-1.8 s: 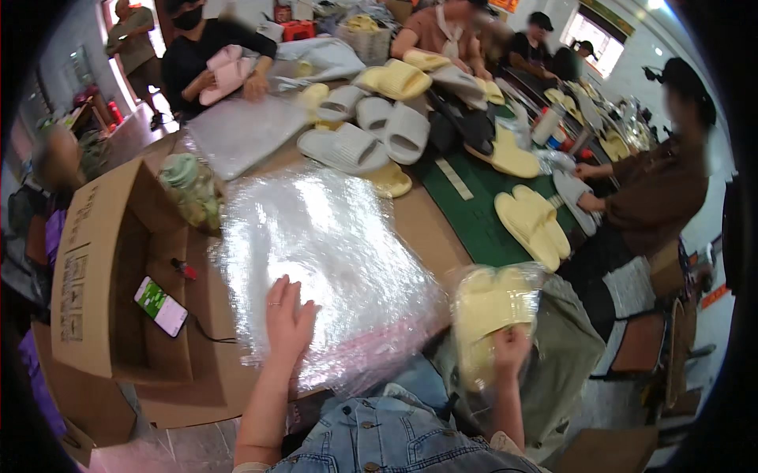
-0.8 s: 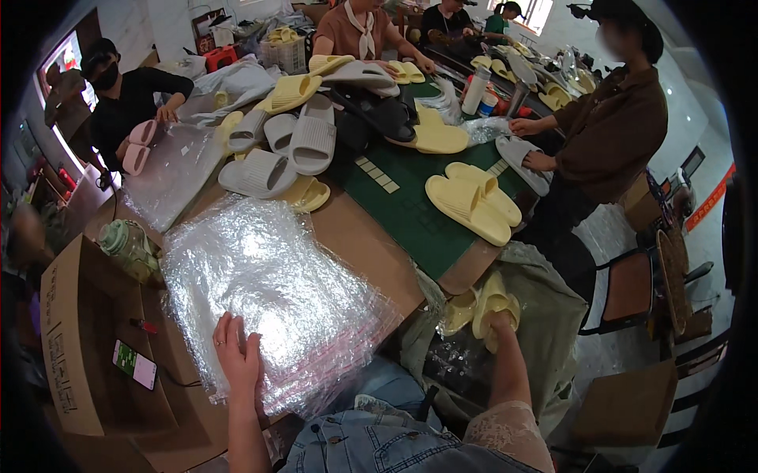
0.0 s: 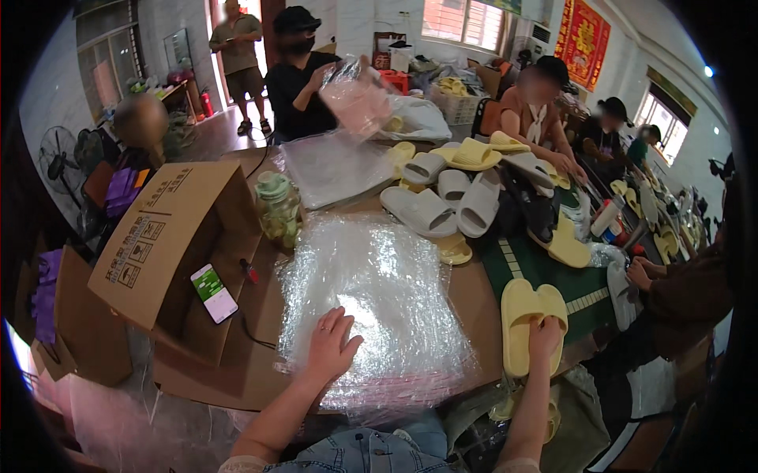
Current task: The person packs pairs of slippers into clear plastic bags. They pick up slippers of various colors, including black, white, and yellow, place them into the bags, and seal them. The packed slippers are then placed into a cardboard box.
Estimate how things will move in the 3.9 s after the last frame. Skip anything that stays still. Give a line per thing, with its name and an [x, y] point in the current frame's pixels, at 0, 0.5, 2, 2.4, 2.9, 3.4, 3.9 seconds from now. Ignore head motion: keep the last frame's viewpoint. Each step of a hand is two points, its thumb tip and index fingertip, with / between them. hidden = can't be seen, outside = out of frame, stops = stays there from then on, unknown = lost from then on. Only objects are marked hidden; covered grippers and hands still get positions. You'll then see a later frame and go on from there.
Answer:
pair of yellow slippers: [533, 322] [515, 338] [383, 315] [388, 325] [390, 326] [554, 405] [512, 435]
clear plastic bag: hidden [366, 311] [377, 322] [382, 327] [386, 326] [559, 401] [514, 433]
left hand: [359, 339]/[350, 320] [358, 380]/[361, 345] [393, 406]/[409, 375] [344, 323]/[338, 296] [348, 330]/[343, 302] [343, 330]/[336, 309] [334, 326]/[331, 305]
right hand: [535, 322]/[542, 324] [525, 341]/[530, 339] [387, 341]/[393, 317] [445, 407]/[440, 405] [388, 329]/[401, 327] [552, 415]/[557, 416] [489, 450]/[488, 455]

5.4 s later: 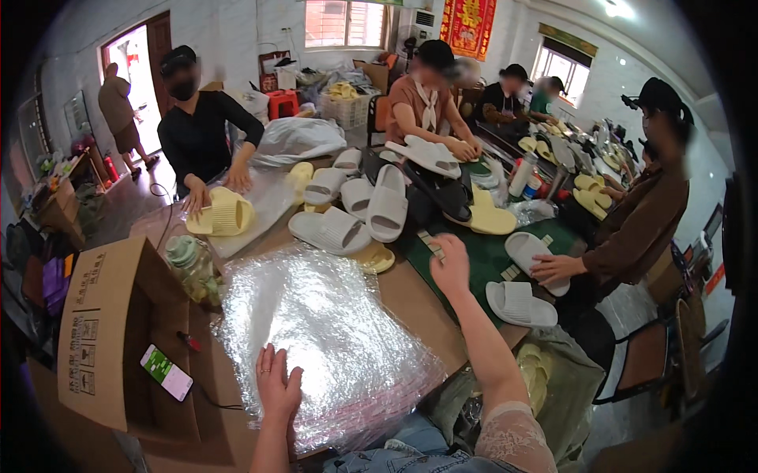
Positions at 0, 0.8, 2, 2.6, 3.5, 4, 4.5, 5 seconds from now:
pair of light grey slippers: [527, 286] [456, 307] [457, 332] [417, 413] [327, 353] [330, 354] [405, 379] [525, 403]
clear plastic bag: hidden hidden [315, 348] [321, 355] [324, 353] [330, 352] [405, 378] [525, 404]
left hand: [298, 372]/[284, 354] [299, 370]/[284, 351] [327, 410]/[315, 378] [348, 380]/[348, 358] [339, 405]/[326, 370] [301, 368]/[284, 342] [294, 368]/[282, 347] [289, 368]/[280, 348]
right hand: [441, 255]/[438, 241] [420, 325]/[430, 325] [470, 321]/[476, 322] [434, 407]/[426, 393] [354, 393]/[353, 369] [334, 354]/[350, 343] [418, 384]/[427, 381] [533, 405]/[538, 410]

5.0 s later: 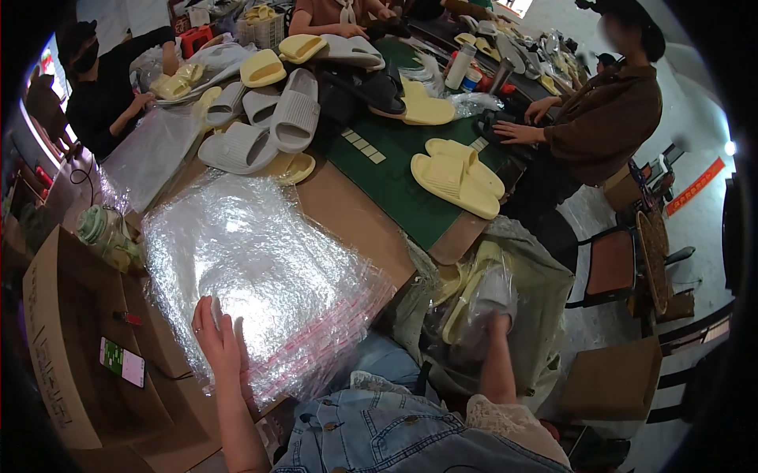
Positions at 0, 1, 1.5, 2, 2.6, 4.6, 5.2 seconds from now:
pair of light grey slippers: [488, 305] [454, 333] stops
pair of yellow slippers: [457, 177] [457, 177] [423, 186] [405, 232] [341, 337] [425, 277] [435, 317]
clear plastic bag: [488, 305] [467, 329] hidden hidden hidden hidden hidden
clear plastic bag: hidden hidden hidden [246, 286] [242, 294] [443, 277] [436, 317]
left hand: [223, 320]/[208, 300] [233, 324]/[213, 305] [242, 314]/[221, 302] [277, 345]/[260, 316] [278, 325]/[273, 300] [238, 323]/[218, 308] [235, 325]/[217, 307]
right hand: [497, 306]/[503, 310] [482, 251]/[489, 246] [432, 178]/[439, 172] [416, 219]/[426, 222] [362, 330]/[365, 315] [446, 274]/[454, 276] [403, 311]/[407, 302]

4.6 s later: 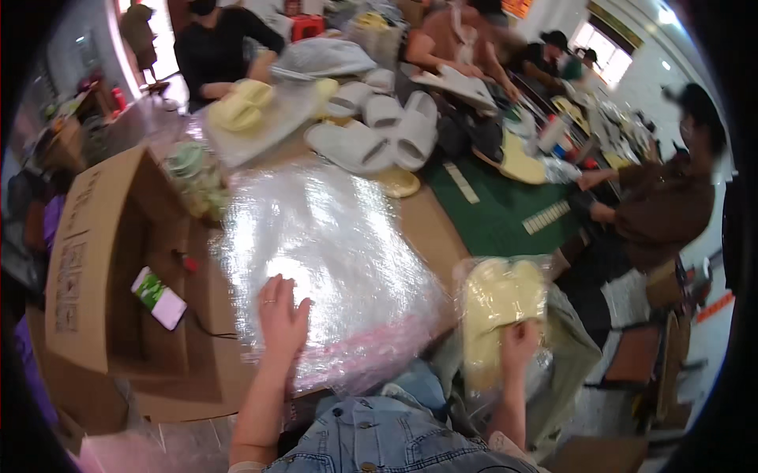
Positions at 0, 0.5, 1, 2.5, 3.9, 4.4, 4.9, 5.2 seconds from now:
pair of yellow slippers: [502, 317] [471, 361] hidden hidden hidden hidden hidden hidden
pair of light grey slippers: [379, 140] [379, 140] [379, 140] [387, 224] [449, 247] [337, 321] [417, 246] [454, 299]
clear plastic bag: [502, 325] [470, 361] hidden hidden hidden hidden hidden hidden
left hand: [305, 303]/[292, 282] [301, 303]/[290, 280] [305, 303]/[295, 280] [313, 300]/[297, 281] [314, 302]/[299, 277] [337, 310]/[325, 286] [342, 301]/[318, 273] [345, 335]/[331, 283]
right hand: [507, 323]/[512, 327] [444, 346]/[450, 339] [438, 341]/[440, 334] [395, 222]/[395, 182] [454, 237]/[463, 238] [344, 299]/[346, 292] [432, 240]/[434, 240] [460, 293]/[462, 277]

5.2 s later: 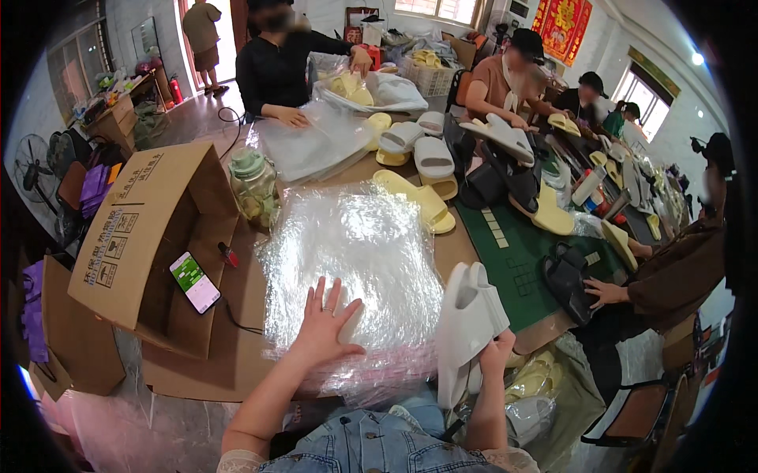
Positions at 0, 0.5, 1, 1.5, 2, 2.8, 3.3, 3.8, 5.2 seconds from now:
pair of light grey slippers: [470, 331] [390, 265] [479, 274] [425, 348] [389, 322] [358, 276] [371, 290] [369, 291] hidden
clear plastic bag: hidden hidden [354, 282] [351, 281] [365, 294] [365, 298] [368, 296] [369, 297] [498, 399]
left hand: [364, 350]/[360, 301] [357, 370]/[359, 323] [366, 324]/[357, 295] [360, 312]/[364, 295] [379, 338]/[386, 315] [367, 368]/[379, 337] [347, 310]/[336, 276] [342, 310]/[334, 278] [329, 309]/[319, 284]
right hand: [477, 327]/[481, 312] [384, 252]/[396, 251] [482, 270]/[474, 258] [435, 359]/[435, 350] [396, 325]/[404, 321] [360, 280]/[372, 266] [390, 326]/[385, 306] [382, 296]/[396, 289] [491, 380]/[497, 380]

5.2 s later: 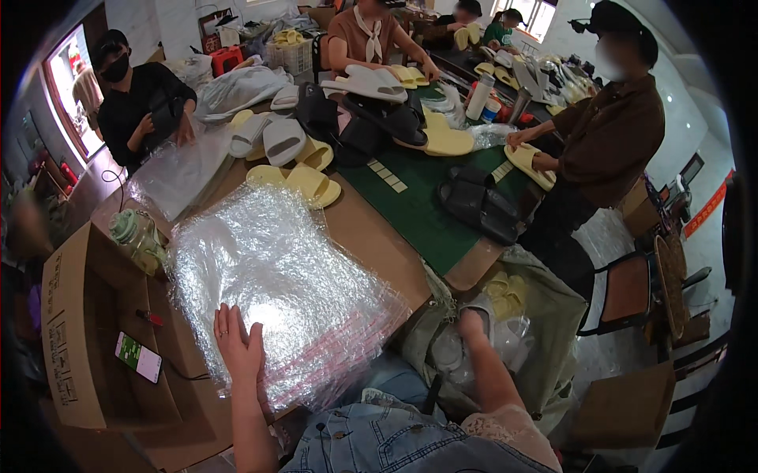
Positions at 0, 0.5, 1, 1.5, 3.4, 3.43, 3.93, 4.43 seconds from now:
pair of black slippers: [481, 203] [471, 200] [419, 237] [417, 223] [354, 342] [352, 340] [275, 285] [279, 300]
clear plastic bag: [468, 337] [440, 357] [440, 357] [440, 357] hidden hidden hidden hidden
left hand: [255, 329]/[234, 310] [262, 325]/[239, 309] [258, 324]/[238, 312] [257, 326]/[236, 312] [303, 333]/[299, 310] [306, 337]/[303, 313] [321, 368]/[318, 337] [247, 321]/[224, 300]
right hand: [455, 318]/[461, 316] [489, 210]/[500, 192] [423, 238]/[426, 230] [423, 225]/[430, 213] [369, 336]/[371, 326] [363, 333]/[365, 323] [277, 291]/[285, 277] [335, 352]/[331, 344]

